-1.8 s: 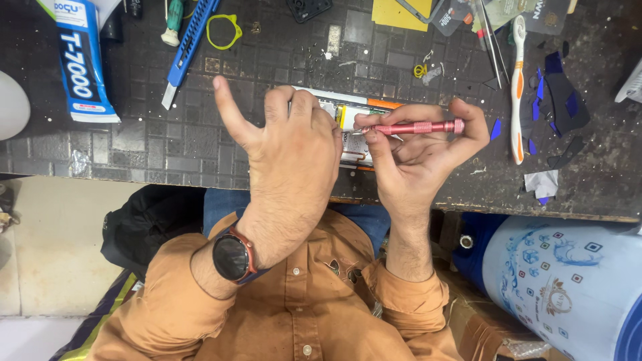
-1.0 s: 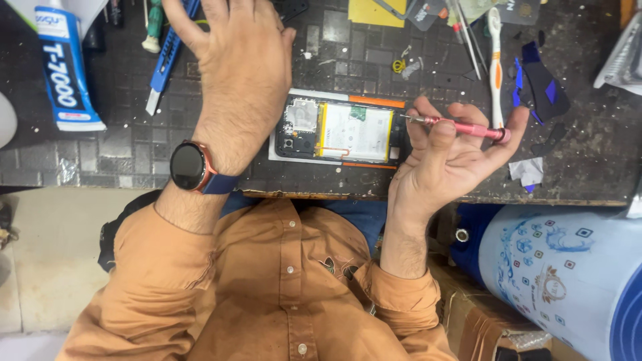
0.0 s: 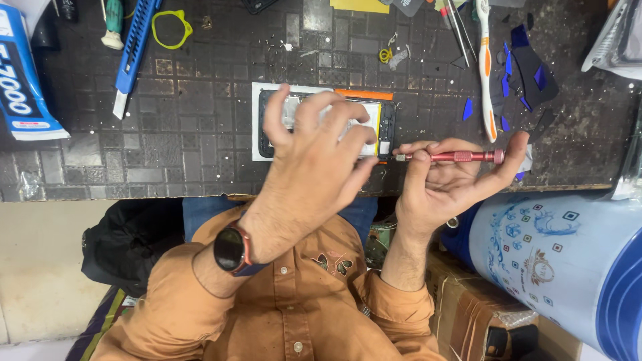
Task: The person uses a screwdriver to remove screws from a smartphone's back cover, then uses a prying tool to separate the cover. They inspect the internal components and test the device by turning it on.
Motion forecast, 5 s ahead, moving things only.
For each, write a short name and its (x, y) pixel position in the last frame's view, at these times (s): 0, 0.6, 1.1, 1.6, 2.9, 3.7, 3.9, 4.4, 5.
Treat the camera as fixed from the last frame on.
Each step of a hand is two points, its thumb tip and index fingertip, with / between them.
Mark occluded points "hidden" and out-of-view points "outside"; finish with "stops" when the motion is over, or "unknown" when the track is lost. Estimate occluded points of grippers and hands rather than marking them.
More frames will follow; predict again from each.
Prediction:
pink precision screwdriver: (451, 156) (402, 171) (403, 162) (421, 169) (463, 102) (398, 43) stops
black smartphone without back cover: (326, 125) (322, 127) (322, 126) (322, 126) (323, 125) (311, 123) (311, 122) (315, 121) (288, 158)
left hand: (373, 163)/(365, 142) (375, 168)/(379, 145) (374, 169)/(377, 146) (373, 168)/(376, 148) (373, 169)/(376, 150) (264, 173)/(241, 162) (262, 174)/(239, 159) (264, 173)/(230, 150) (268, 108)/(296, 96)
right hand: (422, 148)/(521, 148) (393, 170)/(422, 172) (403, 162)/(424, 154) (419, 170)/(432, 151) (466, 113)/(493, 114) (340, 157)/(353, 84) (340, 168)/(345, 90) (340, 156)/(360, 81) (343, 211)/(369, 159)

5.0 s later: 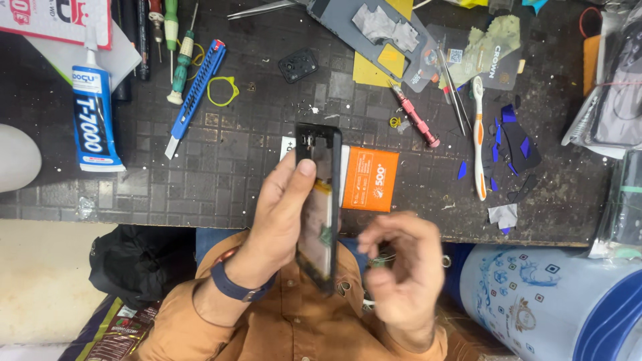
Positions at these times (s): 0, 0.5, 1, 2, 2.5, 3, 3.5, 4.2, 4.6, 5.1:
black smartphone without back cover: (318, 206) (318, 259) (314, 208) (315, 172) (315, 168) (315, 168) (309, 165) (314, 169) (289, 181) (284, 182)
blue utility knife: (196, 96) (196, 96) (196, 96) (196, 96) (196, 96) (196, 96) (196, 96) (196, 96) (196, 96) (175, 107)
left hand: (307, 165)/(328, 154) (338, 216)/(361, 206) (243, 218)/(327, 185) (335, 193)/(325, 148) (335, 195)/(321, 141) (337, 191)/(323, 143) (331, 191)/(320, 152) (336, 192)/(324, 150) (306, 210)/(302, 170) (302, 209)/(300, 176)
right hand: (363, 258)/(388, 215) (339, 262)/(348, 242) (352, 234)/(366, 223) (346, 238)/(348, 231) (345, 238)/(348, 231) (344, 233)/(347, 232) (345, 234)/(345, 227) (351, 225)/(352, 224) (233, 102)/(209, 88) (179, 100)/(170, 87)

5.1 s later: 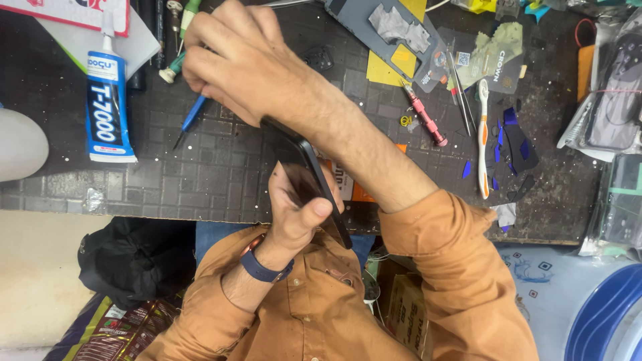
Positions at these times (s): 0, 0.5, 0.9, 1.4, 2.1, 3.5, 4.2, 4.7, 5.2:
black smartphone without back cover: (307, 178) (306, 176) (300, 175) (301, 170) (301, 170) (292, 172) (289, 168) (289, 165) (294, 165)
blue utility knife: (201, 102) (208, 87) (394, 66) (467, 143) (471, 158) (427, 261) (425, 283) (430, 266) (431, 265)
left hand: (326, 204)/(320, 174) (321, 202)/(315, 170) (317, 197)/(316, 179) (314, 191)/(315, 168) (313, 189)/(314, 169) (324, 201)/(295, 174) (330, 199)/(295, 158) (333, 193)/(296, 149) (339, 191)/(303, 156)
right hand: (207, 96)/(202, 82) (222, 92)/(212, 76) (374, 94)/(374, 52) (464, 180)/(462, 138) (429, 160)/(443, 146) (359, 230)/(383, 232) (357, 228)/(372, 228) (357, 222)/(369, 223) (361, 224)/(374, 227)

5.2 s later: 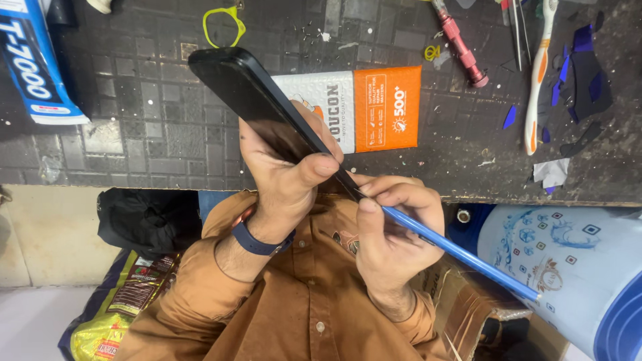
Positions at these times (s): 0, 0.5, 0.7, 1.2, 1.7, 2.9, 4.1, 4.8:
black smartphone without back cover: (275, 122) (280, 121) (281, 121) (273, 122) (275, 118) (274, 112) (225, 169) (271, 140)
blue utility knife: (453, 250) (464, 264) (460, 283) (465, 242) (469, 238) (369, 275) outside (87, 29)
left hand: (335, 158)/(290, 107) (343, 163)/(298, 107) (343, 163)/(298, 107) (335, 164)/(295, 118) (340, 164)/(292, 106) (342, 152)/(293, 104) (255, 214)/(239, 152) (307, 172)/(276, 121)
right hand: (367, 196)/(384, 199) (372, 200)/(395, 196) (383, 203)/(403, 204) (374, 194)/(388, 199) (371, 191)/(384, 198) (352, 190)/(369, 210) (79, 59)/(153, 51) (370, 160)/(379, 125)

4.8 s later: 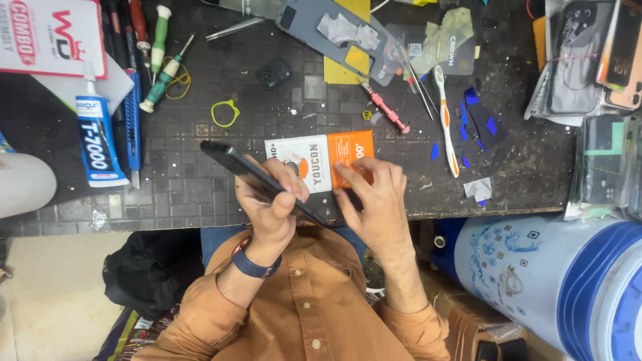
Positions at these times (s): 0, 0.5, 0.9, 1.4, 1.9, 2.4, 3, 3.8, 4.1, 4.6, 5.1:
black smartphone without back cover: (263, 182) (273, 149) (279, 158) (288, 150) (284, 143) (302, 138) (314, 127) (321, 118) (304, 113) (268, 111) (247, 112)
left hand: (289, 198)/(266, 170) (311, 161)/(281, 134) (319, 170)/(282, 130) (324, 165)/(286, 138) (318, 152)/(278, 128) (333, 153)/(290, 135) (347, 140)/(300, 127) (349, 138)/(300, 118) (283, 89)/(289, 118) (201, 105)/(258, 112) (178, 113)/(239, 104)
right hand: (337, 193)/(337, 166) (334, 205)/(335, 193) (322, 209)/(319, 201) (319, 208)/(323, 204) (317, 193)/(316, 188) (327, 189)/(326, 183) (337, 176)/(334, 169) (346, 171)/(345, 171) (349, 170)/(348, 166) (342, 129)/(339, 131) (283, 91)/(282, 81)

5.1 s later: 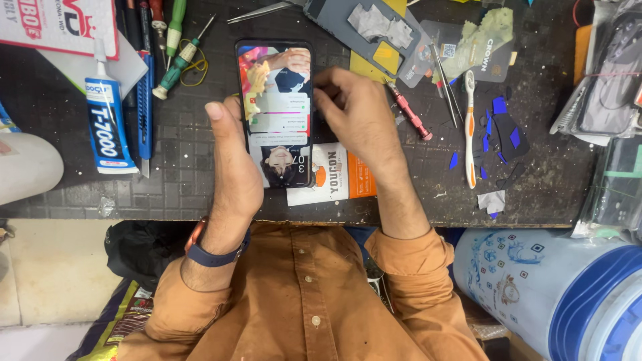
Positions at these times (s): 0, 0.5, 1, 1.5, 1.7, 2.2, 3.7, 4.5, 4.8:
black smartphone without back cover: (277, 113) (299, 112) (323, 123) (317, 127) (304, 128) (258, 124) (322, 159) (330, 161) (349, 178)
left hand: (207, 110)/(268, 102) (231, 96)/(283, 108) (323, 128)/(305, 124) (292, 125)/(295, 134) (272, 124)/(287, 133) (238, 131)/(251, 111) (352, 186)/(331, 137) (357, 188)/(338, 140) (371, 205)/(361, 154)
right hand: (314, 91)/(314, 80) (343, 175)/(346, 155) (351, 175)/(359, 166) (356, 137)/(363, 133) (333, 114)/(347, 109) (321, 95)/(323, 84) (342, 229)/(346, 215) (350, 216)/(351, 209) (377, 192)/(389, 155)

